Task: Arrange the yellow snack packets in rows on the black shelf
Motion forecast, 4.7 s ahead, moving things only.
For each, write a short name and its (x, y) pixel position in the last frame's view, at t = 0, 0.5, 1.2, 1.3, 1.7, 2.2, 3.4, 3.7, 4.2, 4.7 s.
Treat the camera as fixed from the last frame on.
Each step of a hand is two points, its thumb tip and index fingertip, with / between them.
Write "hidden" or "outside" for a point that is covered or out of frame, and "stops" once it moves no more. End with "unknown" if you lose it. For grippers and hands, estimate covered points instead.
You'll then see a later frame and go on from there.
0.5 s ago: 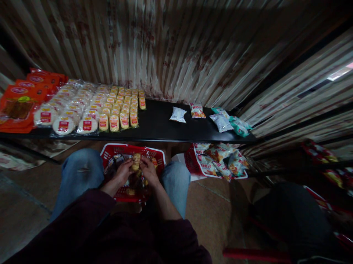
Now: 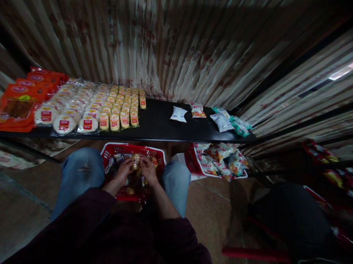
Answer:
yellow snack packet: (136, 161) (138, 160) (138, 160) (138, 160) (137, 160) (136, 163) (135, 158) (134, 160) (136, 158) (141, 155)

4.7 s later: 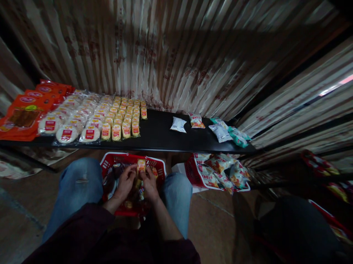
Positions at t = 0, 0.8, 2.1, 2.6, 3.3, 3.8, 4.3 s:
yellow snack packet: (141, 166) (150, 144) (147, 116) (145, 116) stops
left hand: (136, 173)/(138, 167) (144, 151)/(149, 144) (151, 119)/(154, 116) (151, 120)/(154, 115) (151, 119)/(148, 115) (151, 119)/(147, 114) (155, 135)/(154, 131)
right hand: (141, 172)/(142, 167) (152, 147)/(152, 143) (148, 121)/(148, 117) (151, 117)/(150, 115) (152, 108)/(148, 108) (152, 109)/(150, 108) (153, 124)/(153, 123)

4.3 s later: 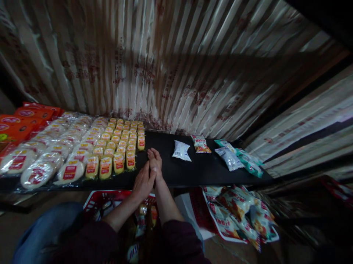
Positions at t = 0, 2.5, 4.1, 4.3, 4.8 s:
yellow snack packet: hidden (123, 224) (122, 231) (121, 230) (114, 230)
left hand: (154, 169)/(152, 161) (123, 227)/(122, 218) (117, 244)/(114, 241) (119, 248)/(116, 243) (108, 240)/(115, 239)
right hand: (151, 151)/(151, 148) (131, 222)/(129, 223) unknown

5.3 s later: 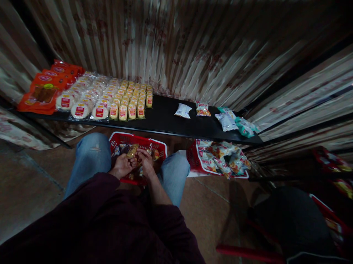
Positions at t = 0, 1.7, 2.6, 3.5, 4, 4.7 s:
yellow snack packet: (132, 151) (140, 148) (151, 134) (156, 109) (151, 104) (149, 107)
left hand: (129, 155)/(132, 155) (136, 158)/(138, 151) (144, 143)/(149, 137) (155, 115)/(158, 112) (156, 110)/(157, 106) (156, 109)/(156, 106)
right hand: (139, 153)/(137, 150) (143, 152)/(142, 148) (152, 138)/(152, 133) (156, 113)/(157, 110) (154, 109)/(154, 105) (159, 100)/(157, 100)

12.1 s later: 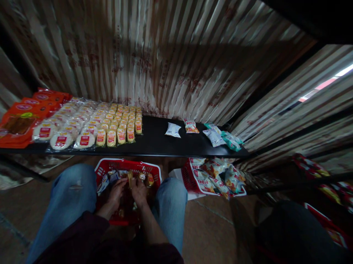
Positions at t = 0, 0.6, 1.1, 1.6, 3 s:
yellow snack packet: (130, 179) (132, 178) (134, 177) (135, 175) (144, 150)
left hand: (127, 182)/(127, 180) (129, 182)/(129, 178) (129, 182)/(131, 179) (131, 179)/(132, 175) (137, 156)/(140, 153)

